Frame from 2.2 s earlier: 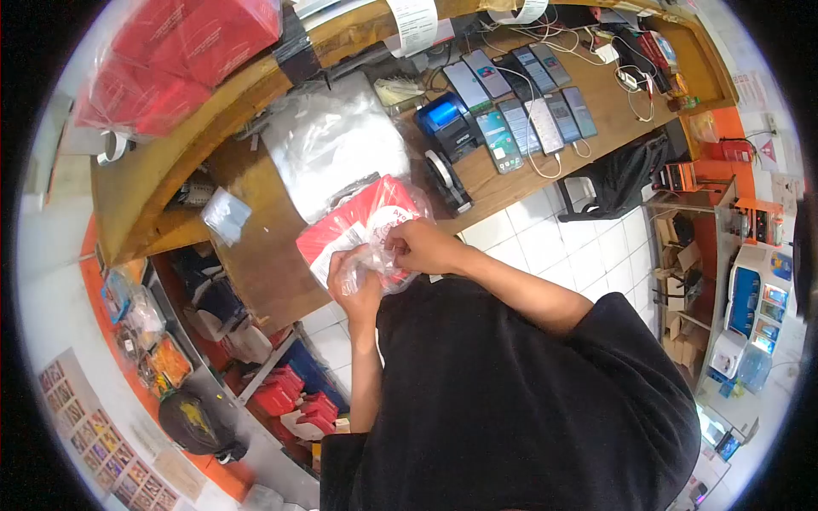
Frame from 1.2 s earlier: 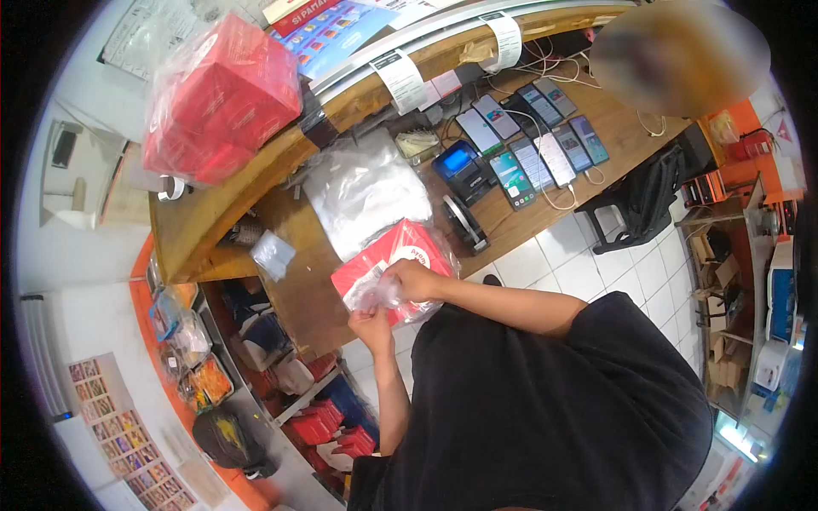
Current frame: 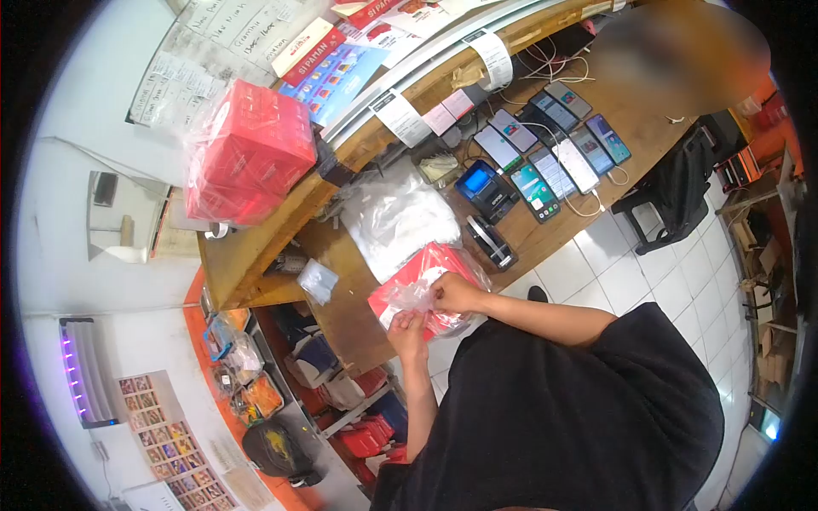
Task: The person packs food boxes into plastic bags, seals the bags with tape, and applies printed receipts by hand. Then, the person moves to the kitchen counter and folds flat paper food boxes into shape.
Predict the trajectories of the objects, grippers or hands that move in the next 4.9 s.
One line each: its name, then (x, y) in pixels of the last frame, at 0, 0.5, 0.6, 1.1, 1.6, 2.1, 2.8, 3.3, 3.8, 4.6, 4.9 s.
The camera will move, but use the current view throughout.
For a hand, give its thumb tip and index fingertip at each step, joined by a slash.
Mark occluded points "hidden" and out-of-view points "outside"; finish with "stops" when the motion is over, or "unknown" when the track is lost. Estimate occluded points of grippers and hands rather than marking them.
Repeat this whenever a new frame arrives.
white printed receipt: (400, 118) (400, 118) (400, 118) (400, 118) (400, 118) (400, 118) (447, 207) (520, 298) (516, 294) (523, 305) (434, 335)
left hand: (420, 312)/(410, 312) (418, 311)/(414, 307) (417, 311)/(413, 308) (410, 306)/(398, 304) (409, 366)/(400, 360) (441, 377)/(431, 369) (448, 271)/(434, 259) (524, 297)/(520, 292) (516, 278)/(513, 272) (510, 293)/(511, 290) (421, 337)/(412, 331)
right hand: (435, 306)/(434, 304) (425, 308)/(421, 303) (425, 309)/(421, 302) (451, 312)/(442, 311) (456, 126)/(442, 111) (462, 137)/(444, 124) (460, 218)/(453, 204) (527, 280)/(524, 273) (499, 256)/(501, 255) (538, 304)/(541, 301) (449, 322)/(449, 316)

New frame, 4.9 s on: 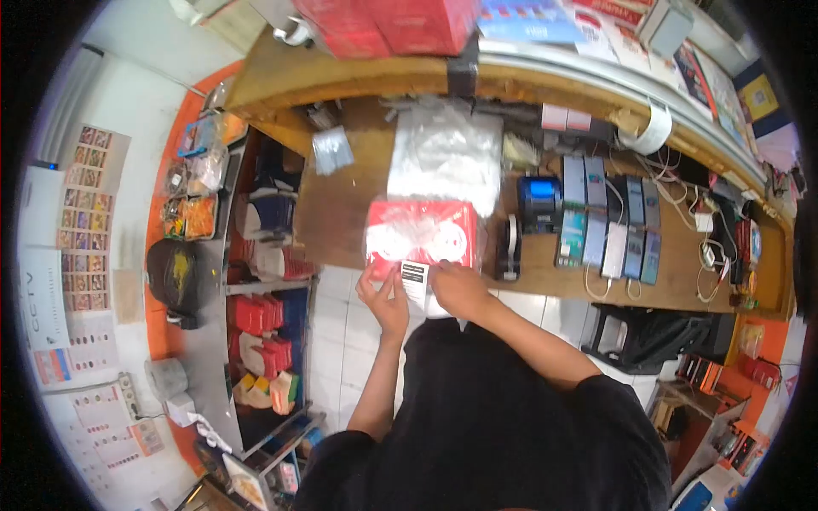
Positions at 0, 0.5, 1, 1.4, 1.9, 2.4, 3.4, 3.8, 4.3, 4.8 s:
clear plastic bag of red food boxes (single stack): (422, 234) (415, 242) (512, 132) (669, 78) outside outside hidden hidden hidden hidden
larger clear plastic bag of red food boxes: (390, 26) (390, 26) outside outside outside (322, 14) hidden hidden hidden hidden
white printed receipt: (417, 286) (397, 276) (530, 227) (767, 161) outside hidden hidden hidden hidden hidden
left hand: (401, 278)/(398, 266) (336, 253)/(332, 247) outside outside outside outside (518, 495)/(516, 490) outside outside outside
right hand: (436, 285)/(439, 279) (393, 234)/(406, 232) (711, 20)/(712, 47) unknown

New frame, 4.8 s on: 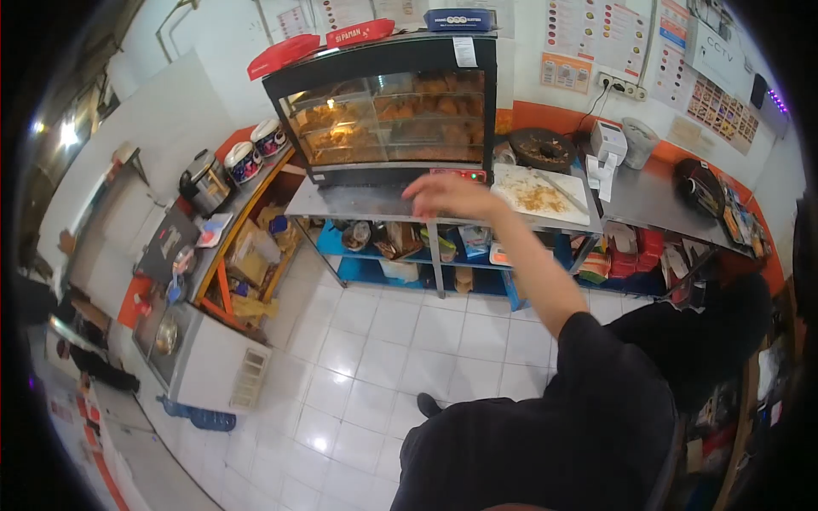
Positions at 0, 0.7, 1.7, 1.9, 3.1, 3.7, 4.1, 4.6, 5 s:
thick stack of flat red paper food boxes: (282, 56) (282, 56) (285, 63) (288, 66) (295, 83) stops
left hand: (396, 473)/(402, 473) (332, 288)/(338, 290) (277, 39)/(280, 38) (278, 43)/(275, 52) (270, 83)/(274, 80) stops
right hand: (419, 205)/(408, 199) (473, 37)/(465, 34) (312, 79)/(314, 81) (287, 74)/(294, 75) (287, 92)/(298, 88) stops

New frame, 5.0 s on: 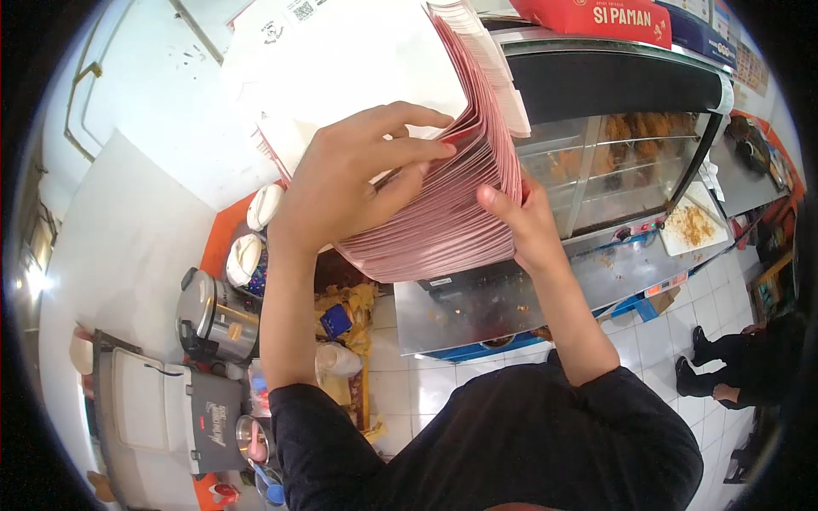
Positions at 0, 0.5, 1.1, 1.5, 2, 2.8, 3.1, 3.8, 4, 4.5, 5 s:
thick stack of flat red paper food boxes: (390, 141) (391, 140) (389, 135) (417, 183) (374, 10) (343, 49) stops
small batch of flat red-and-white food boxes: hidden hidden hidden (352, 49) (94, 237) (726, 242) (741, 301) (739, 239) (727, 210) (708, 209) (708, 209)
single red paper food box: hidden hidden hidden hidden hidden hidden hidden (749, 243) (747, 223) (736, 210) (722, 260)
left hand: (428, 164)/(446, 153) (443, 175)/(464, 157) (437, 165)/(456, 150) (393, 107)/(382, 65) (85, 374)/(75, 349) (679, 437)/(720, 403) (718, 370)/(731, 361) (746, 246)/(738, 232) (738, 239)/(732, 233) (733, 226)/(727, 213) (720, 259)/(720, 243)
right hand: (479, 190)/(474, 159) (481, 191)/(475, 161) (482, 188)/(475, 160) (486, 182)/(472, 162) outside (733, 462)/(792, 297) (739, 370)/(745, 337) (758, 271)/(752, 267) (748, 241)/(742, 238) (742, 224)/(739, 217) (726, 276)/(722, 255)

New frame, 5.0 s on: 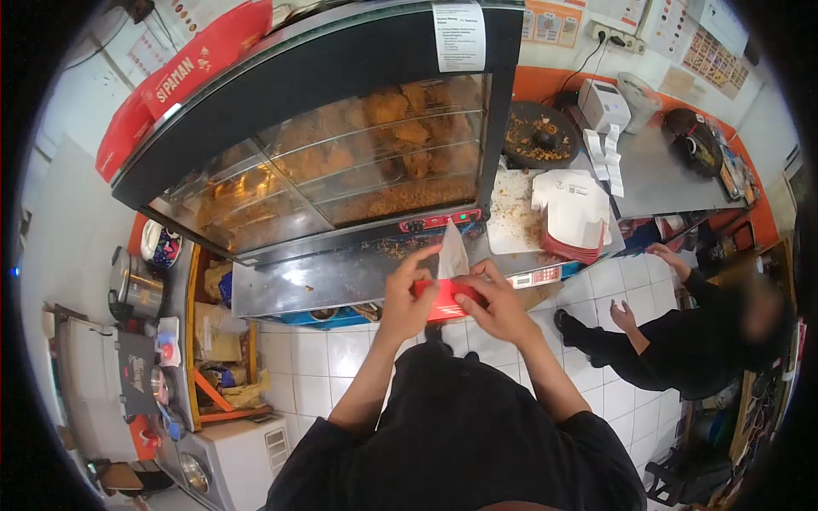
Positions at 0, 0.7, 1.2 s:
single red paper food box: (447, 284) (297, 300) (255, 287)
left hand: (437, 282)/(442, 259) (269, 295)/(284, 290) (253, 277)/(262, 276)
right hand: (458, 306)/(459, 276) (321, 285)/(330, 272) (268, 305)/(257, 286)

